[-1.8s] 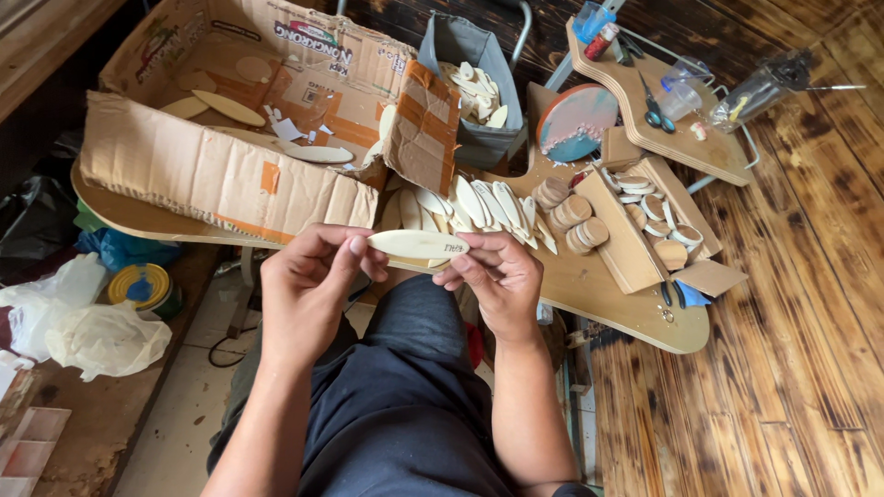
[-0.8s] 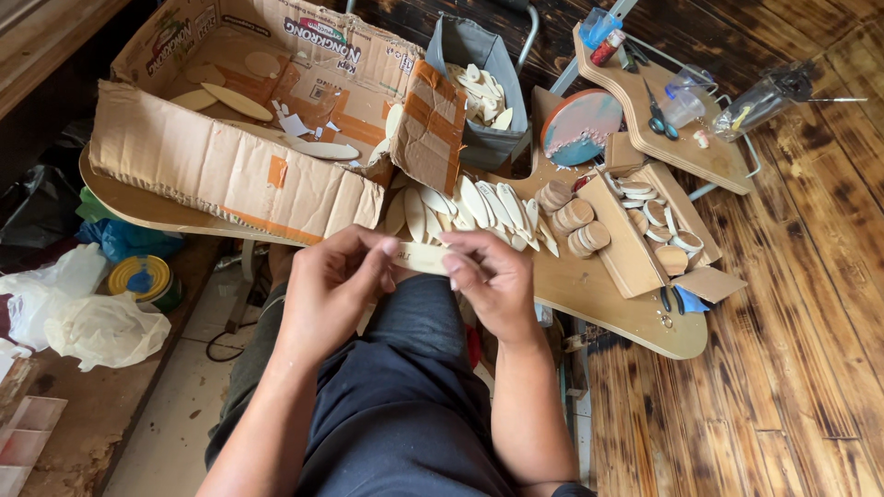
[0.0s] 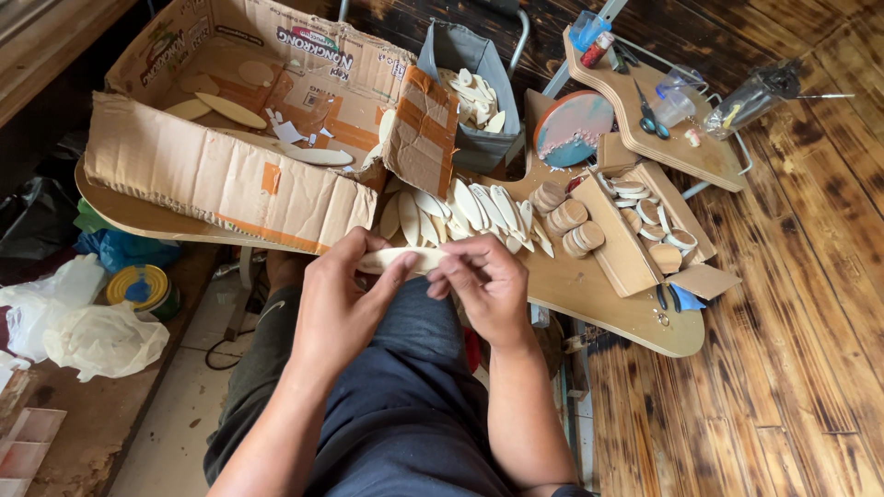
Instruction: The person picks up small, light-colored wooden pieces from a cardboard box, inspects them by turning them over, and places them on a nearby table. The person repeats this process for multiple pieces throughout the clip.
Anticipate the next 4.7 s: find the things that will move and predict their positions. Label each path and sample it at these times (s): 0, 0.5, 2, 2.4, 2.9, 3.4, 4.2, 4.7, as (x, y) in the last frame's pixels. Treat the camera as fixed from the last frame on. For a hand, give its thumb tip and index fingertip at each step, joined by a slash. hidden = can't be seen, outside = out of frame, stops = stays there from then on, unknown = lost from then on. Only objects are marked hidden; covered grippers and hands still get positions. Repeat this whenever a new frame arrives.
oval wooden piece with lettering: (407, 260) (430, 245) (419, 246) (418, 250) (423, 249) (420, 267) (413, 269) (416, 260)
left hand: (413, 262)/(393, 252) (383, 252)/(394, 238) (377, 254)/(383, 228) (380, 256)/(383, 231) (379, 255)/(385, 230) (380, 252)/(382, 269) (383, 254)/(395, 251) (381, 248)/(392, 250)
right hand: (447, 257)/(445, 247) (474, 247)/(471, 241) (463, 261)/(467, 246) (460, 262)/(449, 247) (463, 261)/(469, 257) (466, 259)/(452, 258) (439, 262)/(432, 260) (450, 254)/(441, 271)

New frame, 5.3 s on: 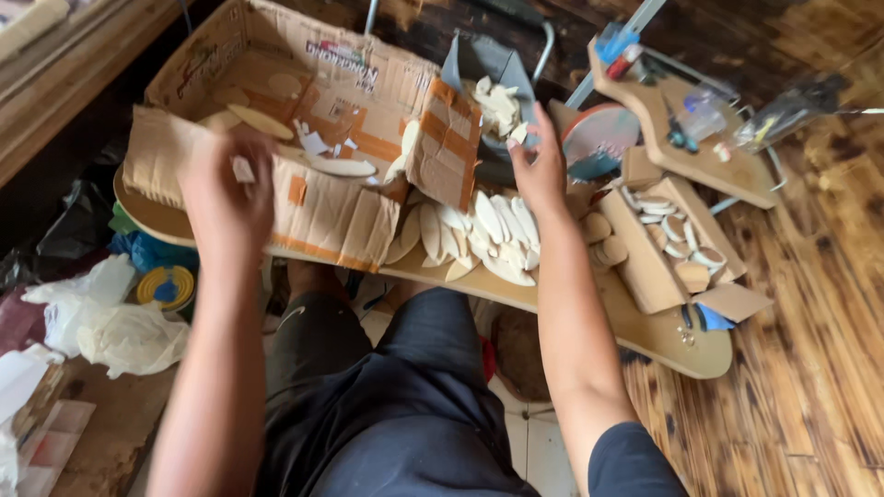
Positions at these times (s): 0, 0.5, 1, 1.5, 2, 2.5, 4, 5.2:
oval wooden piece with lettering: hidden hidden hidden (402, 157) (422, 221) (432, 223) (406, 257) (400, 254)
left hand: (255, 139)/(266, 149) (246, 129)/(243, 110) (342, 160)/(330, 169) (391, 185)/(400, 176) (411, 235)/(421, 205) (411, 235)/(440, 216) (374, 220)/(394, 209) (374, 221)/(391, 201)
right hand: (512, 138)/(534, 102) (466, 159)/(481, 117) (455, 183)/(462, 147) (434, 202)/(419, 183) (424, 232)/(410, 239) (442, 224)/(442, 252) (413, 281)/(413, 251) (412, 280)/(411, 251)

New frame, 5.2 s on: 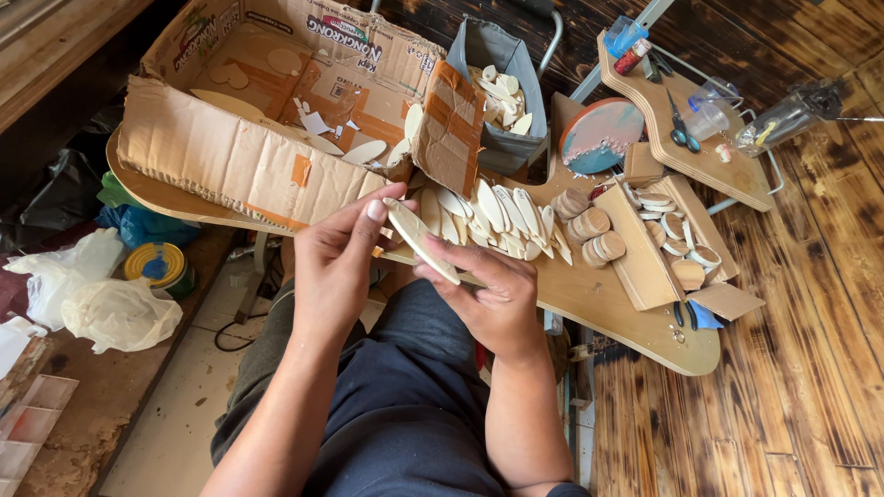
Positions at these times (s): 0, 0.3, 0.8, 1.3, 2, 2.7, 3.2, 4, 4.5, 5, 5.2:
oval wooden piece with lettering: (421, 240) (450, 244) (457, 250) (453, 251) (450, 240) (474, 247) (472, 259) (456, 280) (440, 262) stops
left hand: (386, 207)/(403, 187) (405, 221)/(413, 203) (404, 231)/(418, 211) (405, 239)/(418, 219) (407, 241)/(403, 201) (434, 285)/(427, 251) (466, 325)/(445, 238) (468, 355)/(458, 220) (463, 322)/(426, 204) (466, 333)/(429, 207) (465, 332)/(431, 209)
right hand: (422, 268)/(423, 238) (461, 264)/(455, 238) (481, 266)/(470, 240) (475, 270)/(465, 243) (477, 264)/(501, 248) (527, 237)/(527, 212) (508, 236)/(500, 201) (478, 260)/(484, 203) (467, 283)/(466, 230) (477, 277)/(468, 241) (460, 302)/(469, 239)

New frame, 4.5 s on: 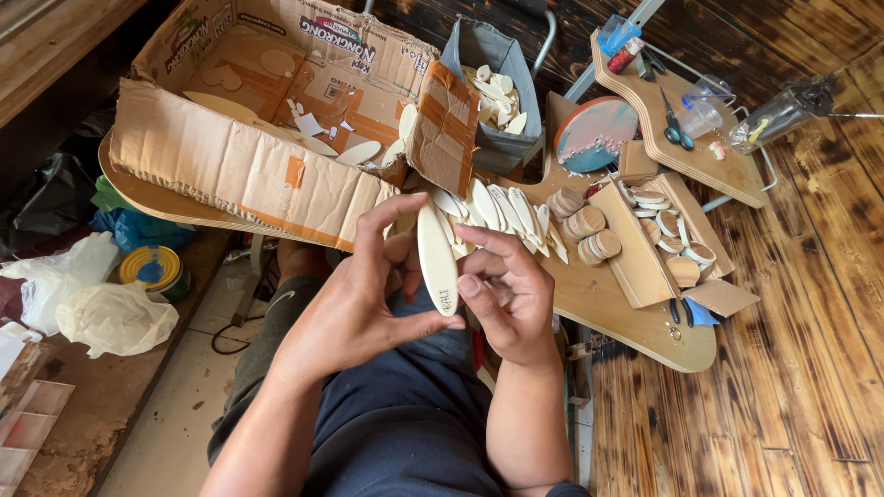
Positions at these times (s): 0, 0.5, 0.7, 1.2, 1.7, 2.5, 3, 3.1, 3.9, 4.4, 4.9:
oval wooden piece with lettering: (437, 260) (440, 265) (440, 265) (458, 300) (418, 250) (531, 60) hidden hidden hidden hidden hidden
plain oval wooden piece: (359, 152) (359, 152) (359, 152) (359, 152) (359, 152) (359, 152) (359, 152) (359, 152) (359, 152) (375, 149) (402, 103)
left hand: (460, 320)/(422, 202) (463, 330)/(425, 205) (462, 329)/(427, 207) (462, 362)/(465, 253) (411, 244)/(382, 215) (276, 130)/(282, 170) (320, 122)/(334, 133) (344, 126)/(332, 135) (352, 172)/(329, 144) (372, 171)/(361, 157) (386, 140)/(386, 136)
right hand: (463, 280)/(462, 228) (474, 275)/(464, 239) (457, 299)/(465, 237) (491, 241)/(487, 203) (443, 260)/(460, 231) (555, 89)/(554, 88) (478, 108)/(482, 81) (453, 107)/(446, 88) (393, 173)/(393, 181) (401, 164)/(402, 174) (414, 158)/(403, 165)

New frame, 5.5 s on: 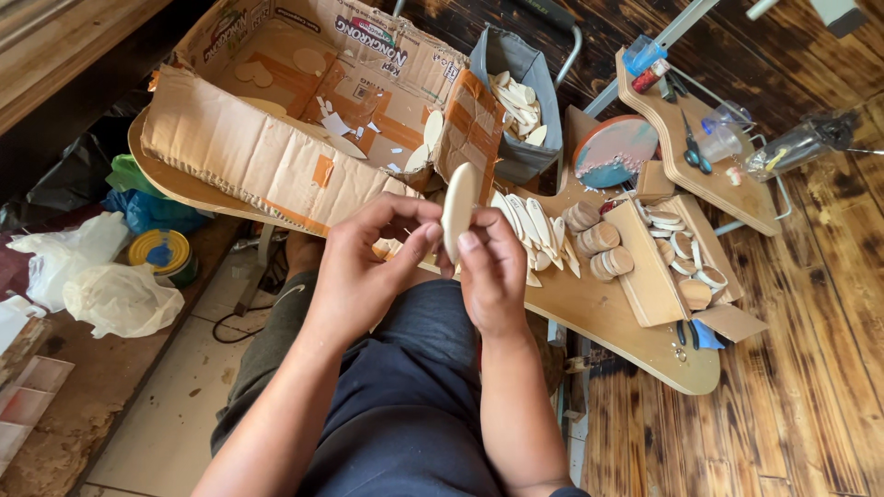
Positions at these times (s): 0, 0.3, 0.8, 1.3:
plain oval wooden piece: (459, 211) (447, 216) (412, 225) (434, 232)
left hand: (439, 230)/(446, 210) (433, 234)/(435, 220) (403, 245)/(406, 248) (403, 232)/(407, 228)
right hand: (468, 236)/(457, 218) (458, 240)/(448, 229) (430, 250)/(422, 223) (455, 253)/(439, 224)

